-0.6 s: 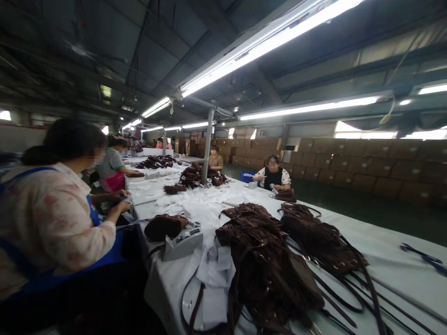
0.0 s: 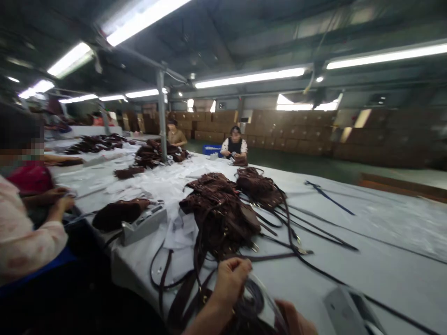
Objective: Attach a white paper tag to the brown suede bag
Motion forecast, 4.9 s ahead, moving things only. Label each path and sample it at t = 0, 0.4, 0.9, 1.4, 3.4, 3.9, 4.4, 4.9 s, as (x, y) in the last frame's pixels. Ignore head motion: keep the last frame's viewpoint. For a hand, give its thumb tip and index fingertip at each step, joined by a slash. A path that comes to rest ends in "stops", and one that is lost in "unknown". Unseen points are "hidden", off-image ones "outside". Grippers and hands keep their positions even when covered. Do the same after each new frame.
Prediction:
coiled strap in translucent white wrap: (249, 300) (257, 297) (260, 310) (262, 311) hidden outside (260, 330) outside
left hand: (252, 257)/(248, 269) (256, 260)/(253, 272) (257, 270)/(252, 279) (253, 266)/(246, 277) unknown
right hand: (292, 293)/(273, 296) (292, 290)/(268, 289) (286, 301)/(269, 286) (257, 308)/(254, 303) outside outside outside outside

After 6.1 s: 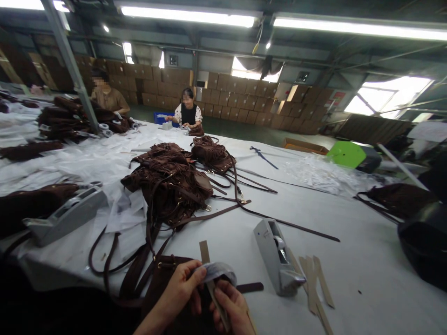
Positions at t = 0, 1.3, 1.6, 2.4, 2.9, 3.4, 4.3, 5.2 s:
coiled strap in translucent white wrap: (217, 274) (221, 290) (222, 289) (216, 295) (218, 300) (217, 288) (218, 289) (224, 280)
tan cardboard strip: (213, 286) (221, 272) (217, 269) (214, 272) (214, 274) (226, 278) (227, 292) (238, 286)
left hand: (208, 267)/(207, 278) (225, 278)/(220, 296) (224, 278)/(224, 290) (212, 270)/(207, 283) (214, 271)/(210, 289) (228, 288)/(226, 286) (225, 294)/(226, 305) (216, 265)/(215, 281)
right hand: (216, 285)/(213, 287) (227, 276)/(227, 269) (225, 296)/(219, 276) (210, 304)/(212, 291) (212, 308)/(216, 296) (226, 288)/(225, 281) (231, 286)/(219, 290) (242, 288)/(237, 278)

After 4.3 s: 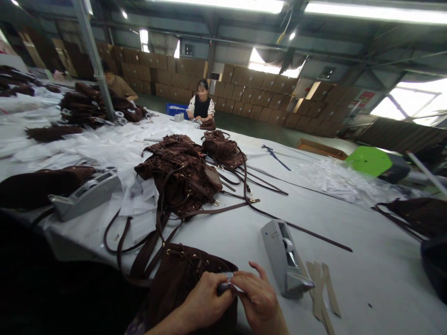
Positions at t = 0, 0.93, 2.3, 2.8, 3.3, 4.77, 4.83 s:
coiled strap in translucent white wrap: (226, 283) (233, 274) (230, 273) (231, 278) (230, 276) hidden hidden
tan cardboard strip: (236, 287) (248, 282) hidden hidden hidden hidden hidden
piece of clear tape: hidden hidden hidden hidden (300, 274) (325, 325) (312, 316)
left hand: (234, 288)/(233, 298) (227, 259)/(224, 275) (223, 260)/(219, 277) (222, 263)/(217, 287) (225, 269)/(218, 282) unknown
right hand: (240, 282)/(228, 284) (251, 285)/(246, 274) unknown

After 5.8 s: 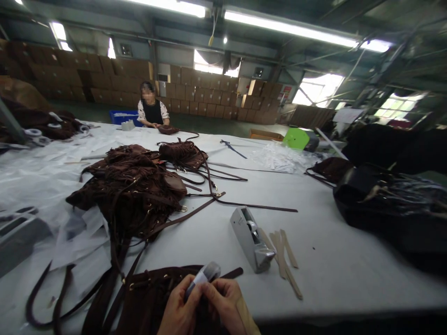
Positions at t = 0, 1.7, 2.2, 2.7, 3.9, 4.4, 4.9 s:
coiled strap in translucent white wrap: (205, 277) hidden hidden (212, 287) (226, 233) stops
brown suede bag: (164, 303) (164, 303) (164, 303) (164, 303) (166, 303) (163, 283) (174, 295)

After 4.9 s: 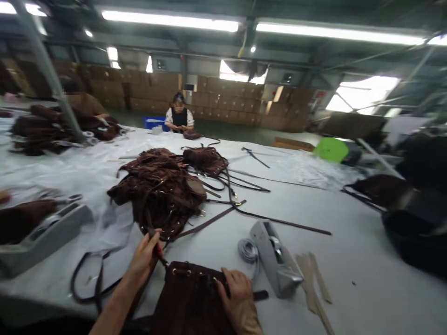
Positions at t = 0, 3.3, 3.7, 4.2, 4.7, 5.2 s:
brown suede bag: (194, 301) hidden (191, 282) (192, 312) stops
white tissue paper piece: hidden (61, 186) (169, 218) (191, 257) (172, 265) (193, 262)
left hand: (164, 233)/(164, 234) (71, 175)/(68, 176) (174, 221)/(175, 227) (187, 247)/(194, 253) (180, 252)/(182, 265) (196, 253)/(195, 267)

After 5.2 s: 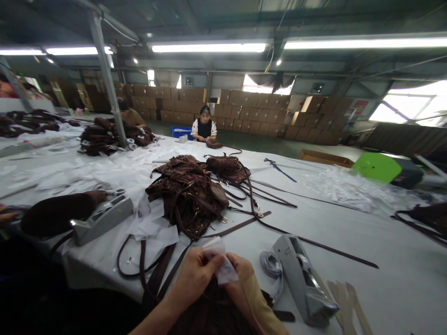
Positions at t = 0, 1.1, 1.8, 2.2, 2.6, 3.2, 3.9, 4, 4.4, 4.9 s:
brown suede bag: (213, 312) (218, 289) (229, 290) (240, 298) (242, 300) (241, 302) (237, 298) (237, 298) (237, 294) (237, 293)
white tissue paper piece: (221, 261) (209, 241) (243, 253) (245, 254) (262, 255) (251, 256) (246, 254) stops
left hand: (224, 252)/(222, 266) (217, 237)/(220, 242) (244, 254)/(243, 262) (243, 256)/(233, 269) (238, 251)/(236, 249) (241, 258)/(227, 268) (230, 265)/(235, 275) (230, 268)/(237, 276) (234, 254)/(232, 263) (233, 263)/(236, 273)
right hand: (213, 262)/(216, 270) (236, 240)/(235, 247) (245, 232)/(239, 232) (255, 236)/(244, 248) (257, 249)/(255, 251) (259, 248)/(254, 249) (252, 246)/(247, 250) (251, 246)/(246, 250) (251, 242)/(243, 246) (252, 246)/(242, 252)

